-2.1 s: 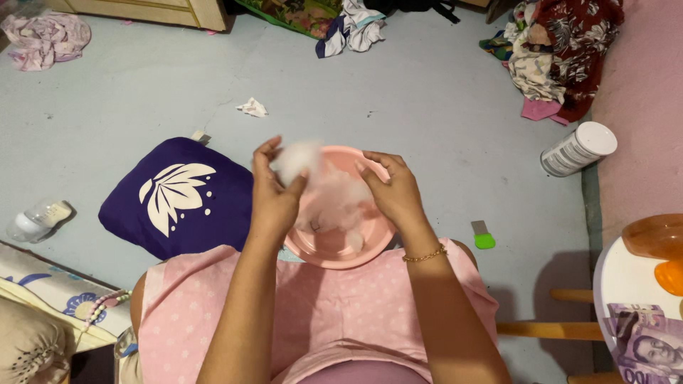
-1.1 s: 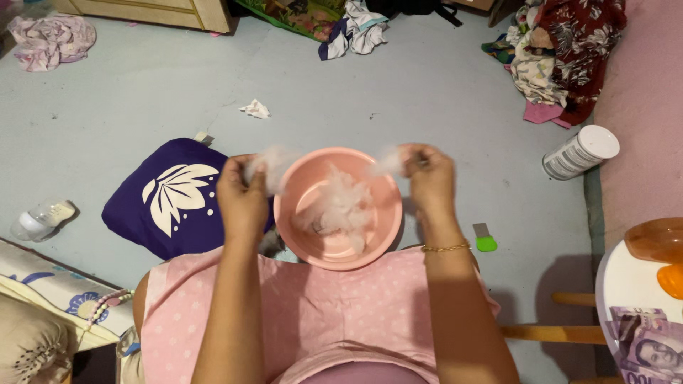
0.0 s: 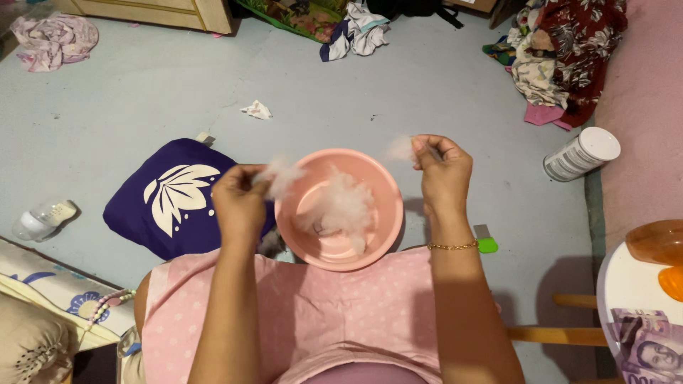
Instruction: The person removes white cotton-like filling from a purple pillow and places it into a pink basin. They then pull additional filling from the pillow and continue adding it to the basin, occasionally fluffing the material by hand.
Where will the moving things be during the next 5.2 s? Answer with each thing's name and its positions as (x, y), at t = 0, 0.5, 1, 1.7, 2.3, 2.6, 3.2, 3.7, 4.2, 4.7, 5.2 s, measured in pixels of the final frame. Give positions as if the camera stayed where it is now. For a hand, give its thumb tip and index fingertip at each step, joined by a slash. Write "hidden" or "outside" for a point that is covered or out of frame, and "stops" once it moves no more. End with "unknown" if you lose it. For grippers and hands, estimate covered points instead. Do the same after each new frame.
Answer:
purple printed pillow: (179, 201) (179, 201) (179, 201) (179, 201) (190, 200) (186, 200) (184, 169) (219, 159) (249, 195) (258, 191) (267, 141)
large wad of white filling: hidden hidden hidden hidden hidden hidden (184, 155) (222, 151) (257, 182) (278, 163) (342, 103)
small tuft of white filling: (280, 176) (336, 182) (346, 186) (339, 182) hidden hidden hidden hidden hidden hidden hidden
left hand: (272, 176)/(269, 169) (335, 188)/(327, 167) (316, 188)/(319, 178) (309, 182)/(303, 175) (254, 233)/(239, 212) (245, 219)/(239, 212) (117, 133)/(119, 128) (146, 111)/(144, 92) (212, 153)/(223, 127) (264, 233)/(228, 144) (202, 193)/(186, 163)
right hand: (414, 141)/(413, 142) (351, 172)/(347, 158) (368, 167)/(368, 164) (369, 172)/(368, 162) (367, 179)/(366, 165) (364, 178)/(362, 167) (332, 169)/(327, 154) (256, 184)/(243, 134) (276, 200)/(241, 170) (293, 162)/(279, 145) (354, 105)/(349, 93)

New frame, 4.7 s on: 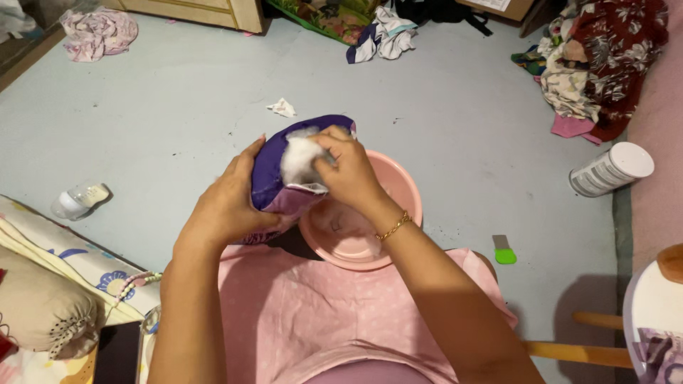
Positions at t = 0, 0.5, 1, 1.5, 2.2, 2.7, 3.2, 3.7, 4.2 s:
purple printed pillow: (286, 181) (296, 134) (280, 149) (272, 161) (235, 174) (242, 186) (187, 141) (279, 187) (272, 188)
large wad of white filling: (304, 158) (368, 102) (335, 117) (326, 110) (329, 132) (413, 90) (390, 111) (385, 114) (389, 139)
left hand: (288, 223)/(259, 136) (230, 183)/(217, 153) (220, 132)/(233, 133) (198, 142)/(211, 145) (257, 159)/(261, 122) (181, 179)/(175, 145) (184, 151)/(158, 139) (315, 227)/(313, 205) (306, 219)/(295, 197)
right hand: (318, 158)/(306, 140) (380, 104)/(376, 92) (355, 116)/(349, 102) (374, 119)/(374, 99) (327, 170)/(325, 96) (425, 111)/(432, 87) (413, 123)/(419, 102) (416, 121)/(422, 103) (420, 140)/(423, 125)

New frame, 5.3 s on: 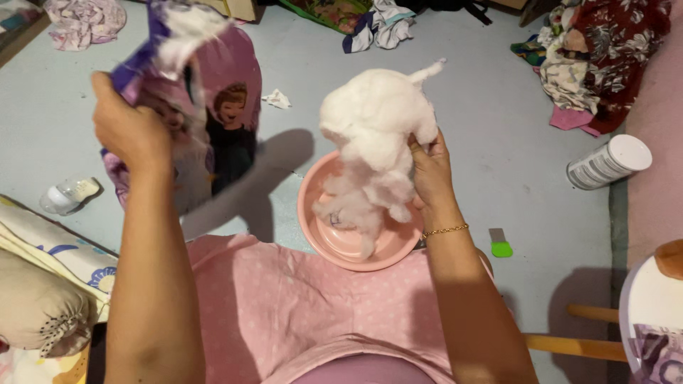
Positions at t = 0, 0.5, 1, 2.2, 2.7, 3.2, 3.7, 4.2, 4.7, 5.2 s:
purple printed pillow: (192, 107) (237, 164) (159, 207) stops
large wad of white filling: (379, 128) (370, 127) (307, 143) (229, 129) (193, 130) (224, 128) (250, 131) (227, 131) (216, 130) (288, 122)
left hand: (128, 103)/(119, 88) (270, 155)/(257, 145) (339, 168)/(340, 152) (253, 139)/(255, 124) (215, 134)/(219, 119) (248, 140)/(257, 124) (268, 142)/(277, 127) (251, 140)/(257, 125) (235, 141)/(242, 124) (302, 136)/(308, 120)
right hand: (409, 133)/(413, 117) (400, 131)/(404, 116) (342, 163)/(338, 122) (393, 143)/(393, 138) (436, 133)/(437, 129) (381, 154)/(377, 142) (373, 148)/(372, 142) (401, 134)/(404, 132) (419, 140)/(420, 137) (349, 144)/(359, 114)

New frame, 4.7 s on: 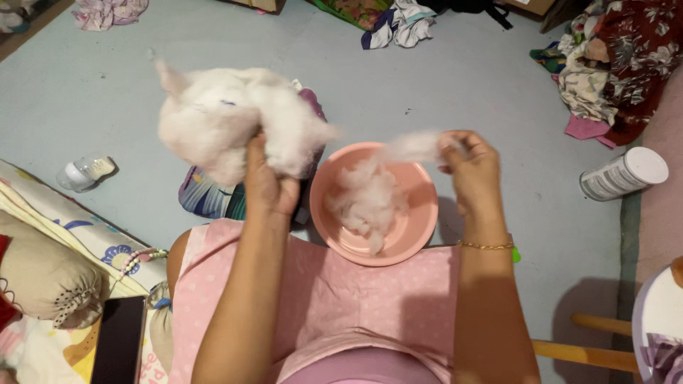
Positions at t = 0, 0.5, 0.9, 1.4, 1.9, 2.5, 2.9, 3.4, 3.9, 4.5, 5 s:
large wad of white filling: (243, 122) (316, 116) (302, 110) (251, 110) (315, 115) (311, 119) (272, 135) (310, 126) (315, 121) (281, 123) (316, 115)
left hand: (262, 133)/(269, 117) (328, 131)/(334, 116) (308, 122)/(310, 107) (272, 125)/(270, 109) (330, 135)/(328, 117) (322, 139)/(318, 123) (287, 148)/(286, 131) (319, 146)/(318, 127) (320, 141)/(319, 124) (294, 139)/(296, 122) (325, 129)/(328, 114)
right hand: (443, 141)/(443, 138) (376, 141)/(388, 111) (409, 120)/(411, 116) (441, 140)/(444, 129) (386, 124)/(393, 102) (410, 114)/(414, 116) (473, 125)/(476, 127) (405, 125)/(400, 112) (417, 115)/(420, 115) (410, 167)/(433, 140) (377, 141)/(385, 140)

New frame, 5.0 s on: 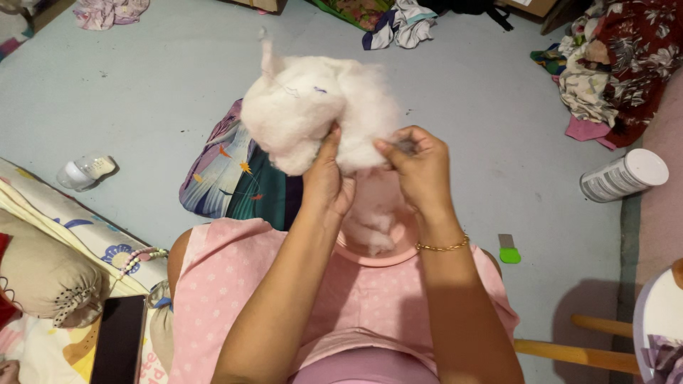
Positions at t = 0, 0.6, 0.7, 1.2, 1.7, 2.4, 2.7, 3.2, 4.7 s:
large wad of white filling: (318, 115) (266, 113) (276, 113) (328, 124) (306, 122) (282, 133) (312, 145) (318, 143) (306, 120)
left hand: (327, 129)/(330, 114) (282, 127)/(289, 112) (289, 128)/(295, 114) (329, 138)/(335, 123) (309, 137)/(313, 122) (294, 145)/(300, 129) (323, 153)/(328, 139) (322, 155)/(327, 140) (326, 137)/(324, 121)
right hand: (379, 141)/(387, 141) (426, 158)/(431, 150) (413, 164)/(426, 153) (386, 131)/(391, 124) (427, 126)/(429, 125) (411, 145)/(415, 131) (362, 160)/(371, 132) (401, 141)/(400, 141) (381, 152)/(384, 149)

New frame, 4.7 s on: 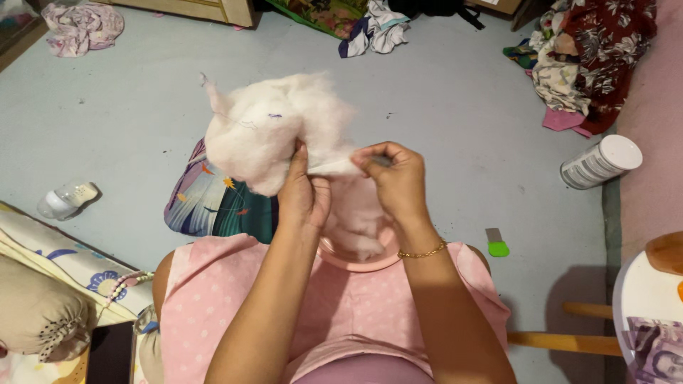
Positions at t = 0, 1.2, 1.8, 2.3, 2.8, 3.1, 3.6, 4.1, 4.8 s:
large wad of white filling: (280, 131) (277, 135) (295, 137) (242, 135) (306, 129) (343, 117) (321, 142) (312, 142) (294, 144)
left hand: (302, 147)/(300, 131) (295, 148)/(302, 134) (300, 152)/(308, 137) (261, 147)/(268, 134) (326, 150)/(328, 135) (273, 159)/(281, 137) (318, 160)/(294, 135) (304, 159)/(276, 135) (280, 158)/(258, 135)
right hand: (356, 158)/(358, 154) (381, 142)/(380, 128) (379, 128)/(379, 127) (396, 171)/(392, 154) (339, 146)/(362, 110) (390, 123)/(396, 117) (376, 127)/(379, 102) (369, 138)/(371, 135) (384, 147)/(391, 131)

